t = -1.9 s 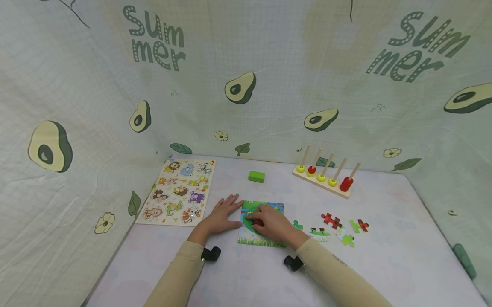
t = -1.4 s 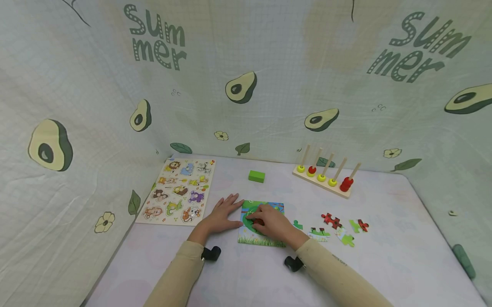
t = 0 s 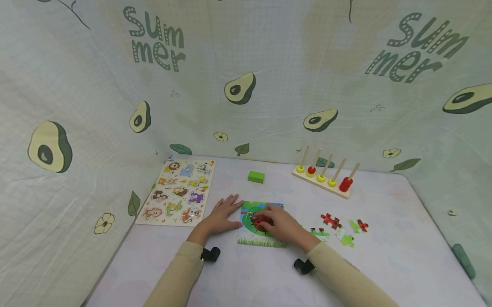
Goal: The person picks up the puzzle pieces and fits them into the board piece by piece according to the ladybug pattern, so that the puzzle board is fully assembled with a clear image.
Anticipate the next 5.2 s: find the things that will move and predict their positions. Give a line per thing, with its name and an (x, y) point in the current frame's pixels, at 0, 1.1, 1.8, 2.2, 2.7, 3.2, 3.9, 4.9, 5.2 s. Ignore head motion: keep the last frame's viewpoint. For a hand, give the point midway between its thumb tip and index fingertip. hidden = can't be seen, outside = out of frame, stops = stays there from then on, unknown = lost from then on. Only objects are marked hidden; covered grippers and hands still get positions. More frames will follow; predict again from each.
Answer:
red ladybug body puzzle piece: (331, 221) (331, 221) (330, 220) (330, 220) (333, 217) (332, 216) (308, 218) (271, 218) (267, 218)
right hand: (258, 223) (321, 220) (331, 222) (333, 219) (338, 215) (336, 217) (313, 217) (273, 219) (268, 221)

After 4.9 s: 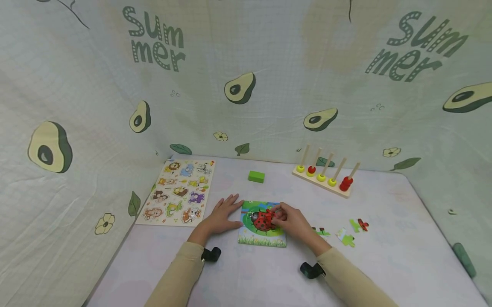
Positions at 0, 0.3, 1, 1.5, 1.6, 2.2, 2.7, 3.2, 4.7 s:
red ladybug body puzzle piece: (271, 217) (268, 218) (264, 219) stops
right hand: (273, 219) (268, 221) (266, 223) (263, 226) (262, 226) (262, 226) (262, 228) (262, 227) (285, 222)

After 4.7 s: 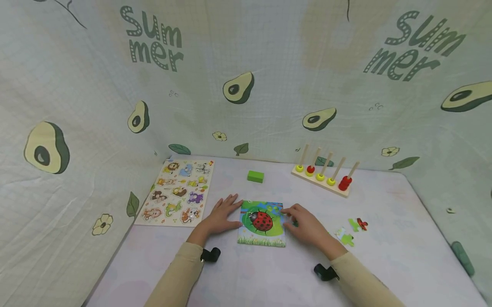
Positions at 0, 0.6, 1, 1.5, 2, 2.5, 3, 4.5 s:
red and green puzzle piece: (358, 224) (358, 224) (358, 224) (358, 224) (357, 223) (357, 221) (353, 219) (339, 209)
right hand: (284, 221) (315, 220) (333, 221) (357, 222) (363, 223) (360, 224) (357, 219) (344, 210)

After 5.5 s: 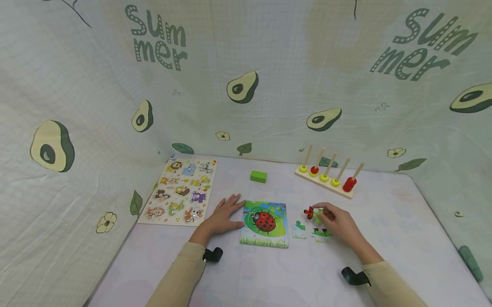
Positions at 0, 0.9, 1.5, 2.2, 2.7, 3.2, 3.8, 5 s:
red and green puzzle piece: (314, 214) (286, 223) (278, 223) stops
right hand: (319, 214) (291, 222) (282, 223) (278, 225) (278, 230) (280, 229) (281, 227) (304, 229)

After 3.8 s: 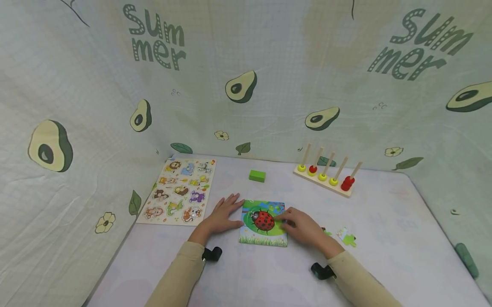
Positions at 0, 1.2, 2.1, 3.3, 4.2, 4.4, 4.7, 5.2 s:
green and pale blue corner puzzle piece: hidden (298, 228) (297, 227) (287, 225) (256, 230) (251, 230) (249, 231) (247, 233)
right hand: (280, 226) (303, 228) (300, 230) (290, 224) (258, 229) (255, 230) (252, 229) (251, 230)

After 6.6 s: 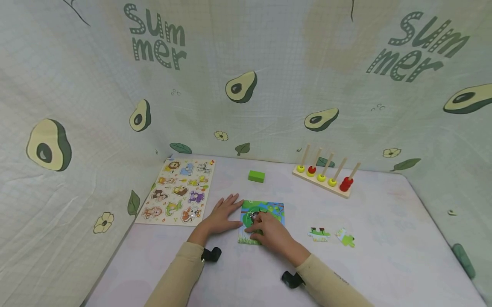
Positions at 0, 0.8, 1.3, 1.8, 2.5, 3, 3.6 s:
right hand: (249, 238) (250, 235) (266, 229) (293, 228) (321, 234) (322, 237) (320, 230)

